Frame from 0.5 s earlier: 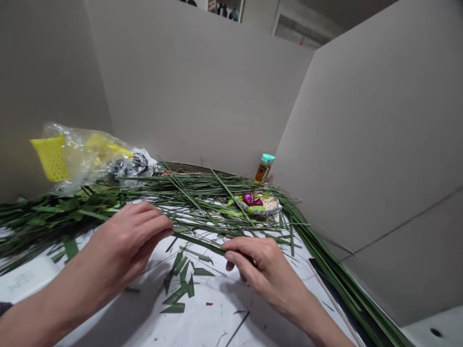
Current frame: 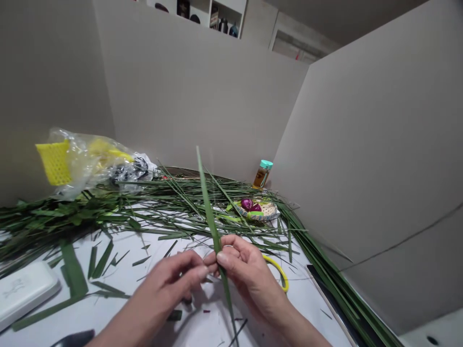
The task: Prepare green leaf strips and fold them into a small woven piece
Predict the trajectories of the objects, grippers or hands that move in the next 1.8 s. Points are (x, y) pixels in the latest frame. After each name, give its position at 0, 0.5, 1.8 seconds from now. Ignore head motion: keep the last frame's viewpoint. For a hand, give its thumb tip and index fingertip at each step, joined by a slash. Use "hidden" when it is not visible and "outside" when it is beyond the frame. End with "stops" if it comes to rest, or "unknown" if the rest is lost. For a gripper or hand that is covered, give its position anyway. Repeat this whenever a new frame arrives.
left hand: (210, 268)/(206, 282) (224, 305)/(219, 304) (206, 282)/(203, 303)
right hand: (218, 252)/(217, 246) (216, 249)/(218, 244) (219, 253)/(218, 259)

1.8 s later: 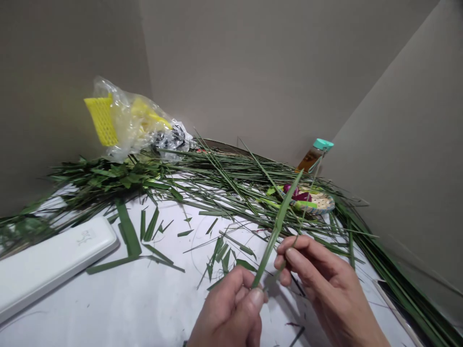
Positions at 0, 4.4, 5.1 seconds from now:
long green leaf blade: (277, 228) (291, 224) (285, 248)
left hand: (269, 281)/(260, 299) (237, 217)/(228, 217) (262, 256)/(262, 268)
right hand: (286, 249)/(279, 253) (393, 200)/(377, 192) (297, 248)/(292, 250)

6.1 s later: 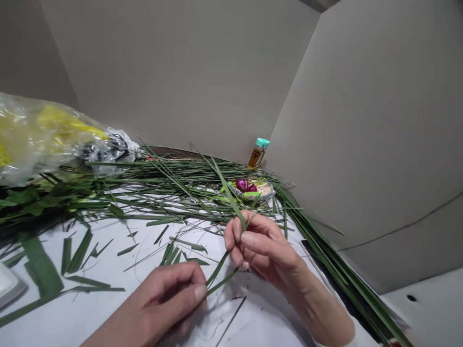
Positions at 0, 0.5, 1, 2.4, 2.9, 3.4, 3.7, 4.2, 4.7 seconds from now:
long green leaf blade: (229, 251) (220, 220) (178, 214) (134, 228) (110, 237) (115, 215) (153, 214) (177, 229) (182, 232)
left hand: (211, 276)/(193, 306) (192, 242)/(179, 270) (129, 205)/(127, 234) (86, 246)/(95, 264) (78, 215)/(97, 216) (108, 208)/(117, 212) (151, 227)/(160, 230) (178, 239)/(180, 240) (184, 245)/(187, 236)
right hand: (240, 239)/(238, 238) (241, 207)/(236, 195) (229, 212)/(222, 211) (185, 238)/(170, 252) (113, 295)/(135, 297) unknown

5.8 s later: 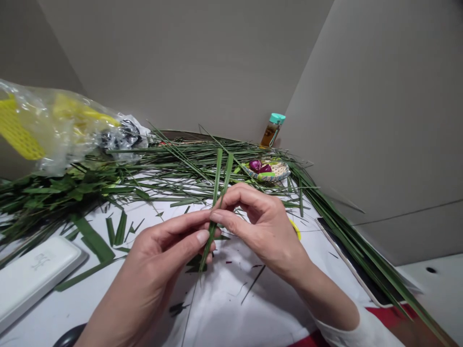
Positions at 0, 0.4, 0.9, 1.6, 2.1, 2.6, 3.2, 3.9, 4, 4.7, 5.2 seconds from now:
long green leaf blade: (216, 211) (215, 211) (217, 216) (216, 218) (215, 217) (213, 219) (213, 217) (214, 221) (214, 221) (208, 217) (202, 220)
left hand: (213, 235)/(219, 213) (215, 233)/(218, 213) (222, 234)/(222, 211) (218, 231)/(218, 218) (212, 221)/(211, 209) (216, 228)/(215, 215) (216, 230)/(215, 219) (215, 230)/(217, 229) (217, 231)/(216, 232) (205, 229)/(204, 228) (198, 229)/(200, 226)
right hand: (210, 211)/(218, 220) (209, 213)/(218, 224) (211, 215)/(221, 222) (209, 220)/(224, 228) (208, 220)/(220, 226) (204, 222)/(218, 229) (205, 223)/(216, 219) (208, 220)/(217, 215) (208, 219)/(217, 212) (218, 210)/(224, 193) (199, 228)/(200, 226)

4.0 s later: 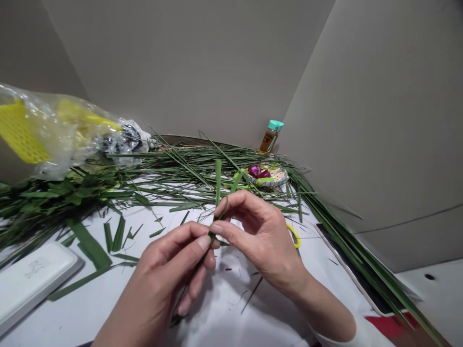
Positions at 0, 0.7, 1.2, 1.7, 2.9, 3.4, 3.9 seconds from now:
long green leaf blade: (215, 227) (209, 223) (203, 226) (210, 230) (214, 306) outside (210, 339)
left hand: (218, 238)/(216, 239) (206, 235)/(205, 234) (199, 235)/(201, 232) (208, 246)/(214, 242) (220, 314)/(223, 318) outside outside
right hand: (209, 225)/(218, 218) (219, 216)/(225, 199) (200, 234)/(201, 232) (207, 231)/(216, 242) (207, 312)/(223, 310) outside (218, 317)/(229, 265)

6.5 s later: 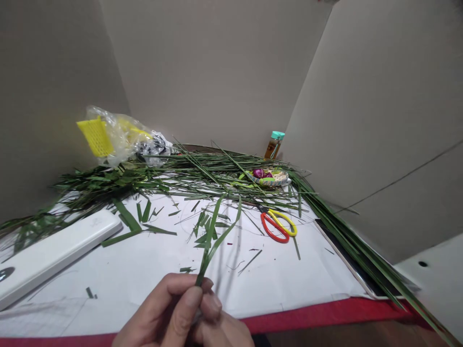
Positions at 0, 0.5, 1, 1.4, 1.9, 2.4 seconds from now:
long green leaf blade: hidden (215, 277) (209, 274) (207, 269) (208, 270) (199, 252)

